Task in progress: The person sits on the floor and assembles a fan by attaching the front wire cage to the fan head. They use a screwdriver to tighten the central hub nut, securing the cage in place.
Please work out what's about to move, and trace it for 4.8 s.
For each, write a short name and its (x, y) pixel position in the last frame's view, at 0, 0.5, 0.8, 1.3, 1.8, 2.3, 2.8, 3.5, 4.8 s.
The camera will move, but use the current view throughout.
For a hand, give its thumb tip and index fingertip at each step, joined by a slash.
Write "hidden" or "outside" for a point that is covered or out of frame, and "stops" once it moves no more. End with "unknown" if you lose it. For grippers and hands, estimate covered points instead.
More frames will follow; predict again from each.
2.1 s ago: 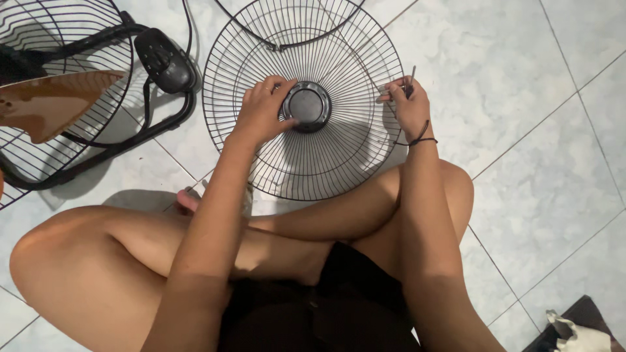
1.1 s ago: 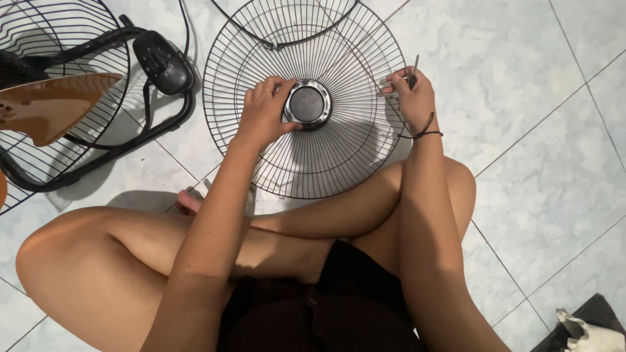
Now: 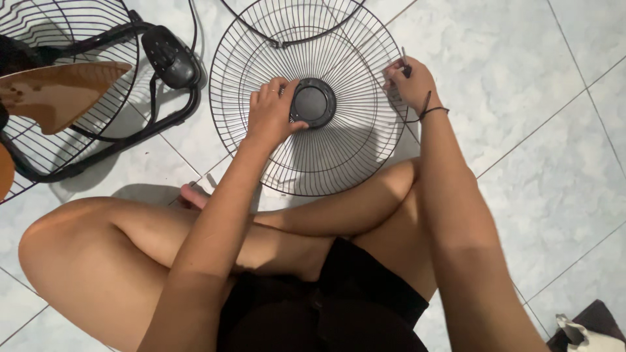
round black wire fan cage: (310, 101) (311, 100) (316, 84) (313, 99) (309, 99) (308, 94) stops
small black-handled screwdriver: (406, 66) (413, 64) (427, 55) (419, 61) (412, 63) (411, 68) (411, 66) stops
left hand: (304, 129)/(295, 81) (301, 130)/(296, 80) (299, 111)/(298, 68) (293, 114)/(294, 82) (290, 120)/(292, 83) (290, 115)/(291, 77) stops
right hand: (390, 69)/(389, 71) (394, 65)/(389, 70) (408, 55)/(400, 58) (400, 62)/(392, 66) (392, 66)/(386, 70) stops

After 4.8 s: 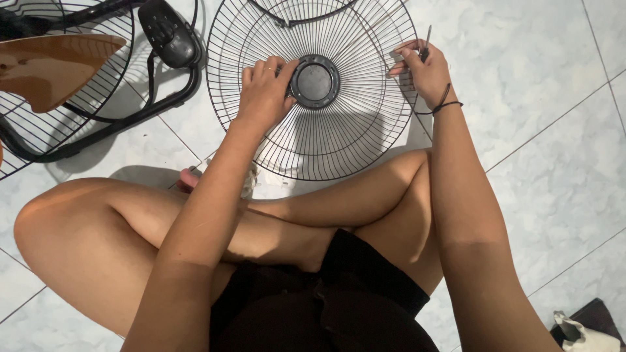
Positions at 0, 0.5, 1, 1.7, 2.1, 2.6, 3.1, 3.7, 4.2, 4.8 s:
small black-handled screwdriver: (425, 49) (426, 47) (427, 47) (427, 46) (427, 51) (427, 55) (427, 59) (401, 67) (384, 73) (388, 73)
left hand: (294, 102)/(296, 61) (293, 103)/(295, 61) (294, 102)/(296, 61) (292, 104)/(299, 62) (291, 103)/(300, 61) (292, 99)/(301, 59) (291, 100)/(301, 58) (296, 103)/(308, 60) (288, 88)/(324, 71) (293, 89)/(328, 70)
right hand: (405, 50)/(399, 52) (405, 48)/(398, 53) (406, 48)/(400, 51) (405, 48)/(400, 50) (405, 50)/(400, 51) (406, 53)/(401, 54) (405, 61)/(401, 61) (420, 31)/(370, 59) (394, 39)/(351, 69) (392, 42)/(350, 71)

